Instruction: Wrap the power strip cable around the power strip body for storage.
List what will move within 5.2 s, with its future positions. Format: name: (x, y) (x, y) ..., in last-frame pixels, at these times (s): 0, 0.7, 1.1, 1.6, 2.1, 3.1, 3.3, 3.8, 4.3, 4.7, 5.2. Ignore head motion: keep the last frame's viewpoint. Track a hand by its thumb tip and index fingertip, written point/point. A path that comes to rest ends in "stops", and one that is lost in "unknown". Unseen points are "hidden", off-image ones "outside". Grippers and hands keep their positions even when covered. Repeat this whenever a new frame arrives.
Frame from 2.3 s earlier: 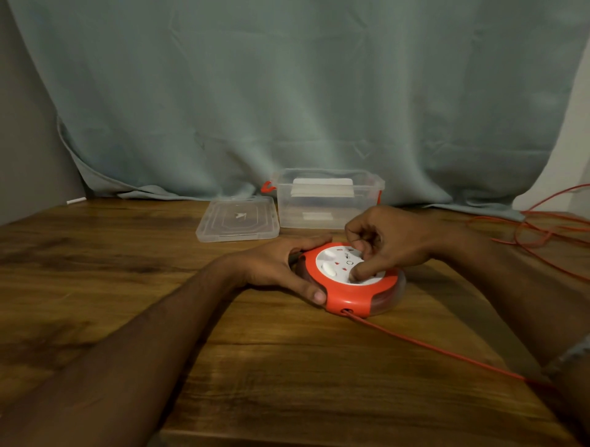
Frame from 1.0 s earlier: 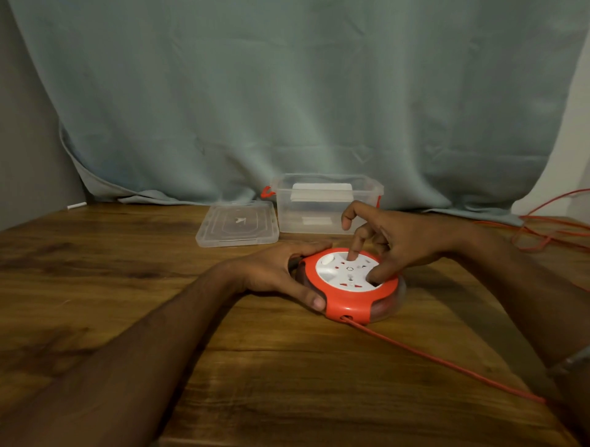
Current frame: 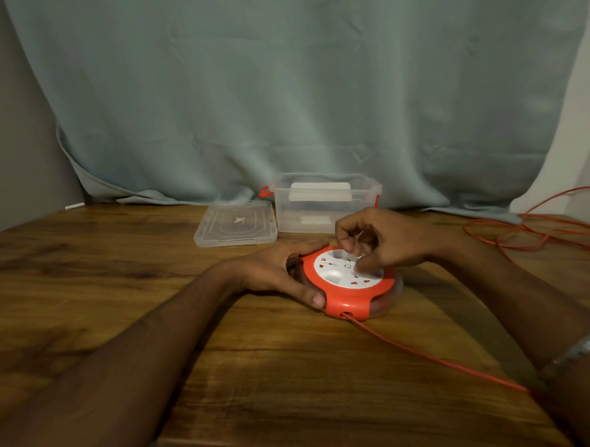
round orange and white power strip reel with cable: (350, 278) (348, 278) (349, 277) (350, 277) (350, 276) (337, 282) (337, 282) (336, 281) stops
left hand: (323, 308)/(334, 244) (319, 307)/(329, 241) (324, 307)/(331, 243) (322, 305)/(335, 244) (321, 307)/(327, 240) (306, 316)/(317, 251) (307, 315)/(317, 252) (309, 312)/(317, 248) (309, 310)/(315, 247) stops
right hand: (359, 269)/(353, 256) (358, 284)/(343, 238) (334, 275)/(370, 268) (367, 268)/(340, 256) (367, 271)/(346, 237) (340, 283)/(368, 265) (332, 281)/(366, 267) (320, 272)/(349, 267) (359, 274)/(347, 251) (347, 280)/(355, 254) (321, 271)/(364, 263)

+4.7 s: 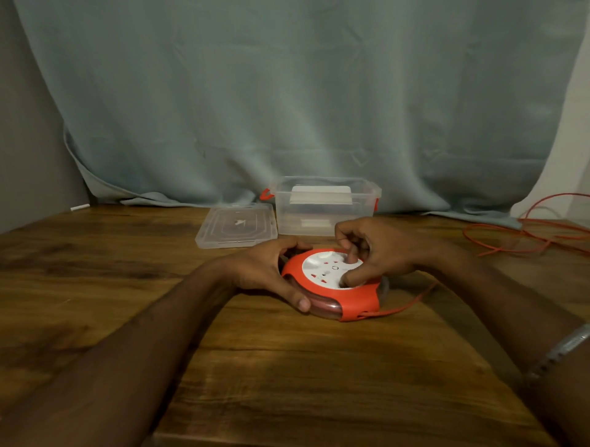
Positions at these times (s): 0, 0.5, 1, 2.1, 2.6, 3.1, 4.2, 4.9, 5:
right hand: (345, 283)/(352, 257) (319, 273)/(361, 266) (360, 274)/(350, 261) (317, 265)/(354, 264) (357, 274)/(338, 243) (339, 279)/(354, 263) (357, 277)/(337, 240) (322, 267)/(354, 265) (329, 264)/(347, 261)

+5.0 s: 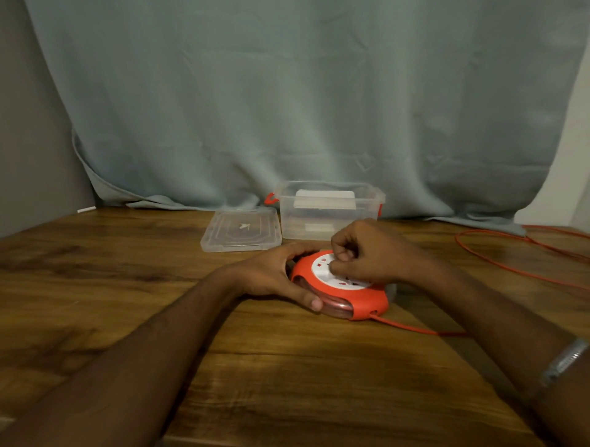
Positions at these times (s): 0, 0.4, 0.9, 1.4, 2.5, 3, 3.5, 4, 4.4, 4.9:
round orange and white power strip reel with cable: (343, 281) (342, 282) (340, 280) (343, 281) (342, 281) (343, 282) (342, 283) (338, 279) (331, 285) (330, 281)
left hand: (313, 306)/(327, 250) (317, 311)/(321, 248) (316, 307)/(324, 251) (318, 307)/(328, 246) (316, 307)/(327, 248) (318, 308)/(327, 249) (313, 307)/(326, 250) (315, 306)/(324, 248) (305, 308)/(313, 248) (314, 307)/(326, 248)
right hand: (334, 269)/(352, 266) (361, 280)/(346, 249) (333, 276)/(365, 267) (342, 268)/(332, 251) (333, 277)/(366, 274) (361, 273)/(349, 257) (362, 285)/(358, 247) (343, 281)/(363, 265) (334, 286)/(353, 271) (319, 278)/(355, 272)

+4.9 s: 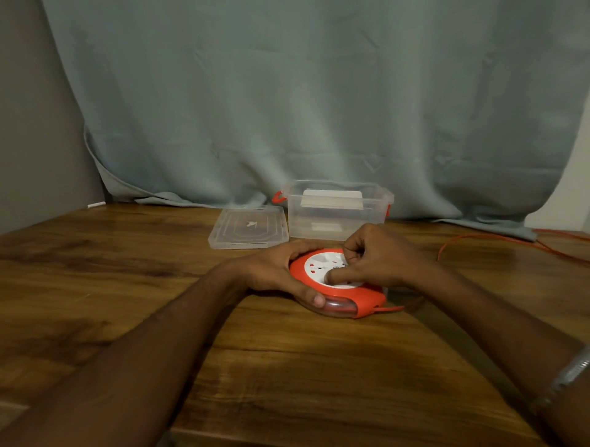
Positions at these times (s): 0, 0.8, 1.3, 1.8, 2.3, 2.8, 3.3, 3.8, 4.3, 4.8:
round orange and white power strip reel with cable: (338, 280) (343, 288) (343, 285) (343, 284) (345, 293) stops
left hand: (322, 306)/(334, 247) (320, 311)/(335, 252) (325, 308)/(333, 248) (324, 309)/(335, 250) (314, 311)/(337, 254) (324, 312)/(337, 252) (320, 309)/(340, 255) (317, 313)/(344, 260) (316, 317)/(338, 257) (320, 309)/(343, 257)
right hand: (327, 277)/(363, 272) (361, 288)/(358, 259) (339, 286)/(372, 274) (360, 277)/(360, 267) (369, 294)/(362, 258) (341, 288)/(373, 273) (363, 272)/(346, 261) (372, 293)/(343, 250) (349, 294)/(360, 274) (332, 280)/(363, 278)

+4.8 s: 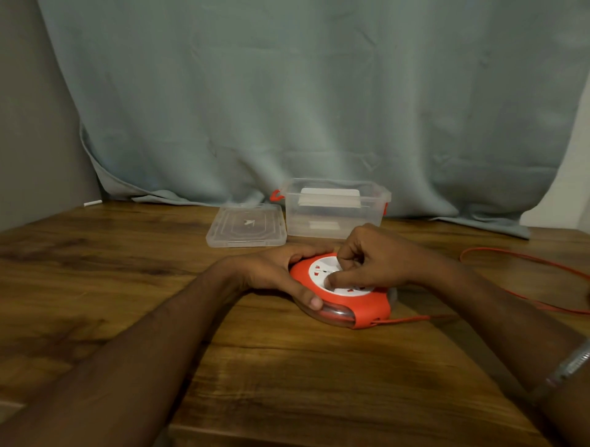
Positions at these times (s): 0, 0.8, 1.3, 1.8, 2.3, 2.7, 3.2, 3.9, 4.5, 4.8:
right hand: (330, 278)/(360, 275) (362, 291)/(345, 236) (338, 286)/(365, 271) (345, 276)/(348, 265) (364, 291)/(360, 252) (336, 285)/(370, 269) (351, 273)/(340, 265) (357, 293)/(359, 263) (323, 274)/(366, 277) (358, 275)/(344, 261)

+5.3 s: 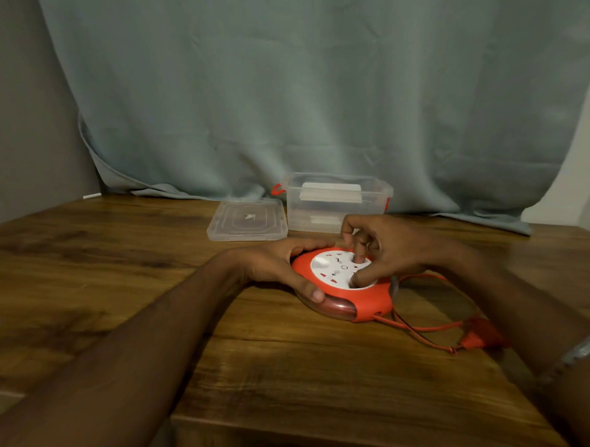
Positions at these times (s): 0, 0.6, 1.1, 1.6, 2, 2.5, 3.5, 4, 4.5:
right hand: (354, 284)/(350, 249) (329, 273)/(367, 270) (367, 274)/(343, 256) (355, 285)/(367, 258) (331, 272)/(368, 270) (365, 279)/(336, 247) (327, 264)/(355, 268) (363, 283)/(353, 239) (345, 279)/(373, 262)

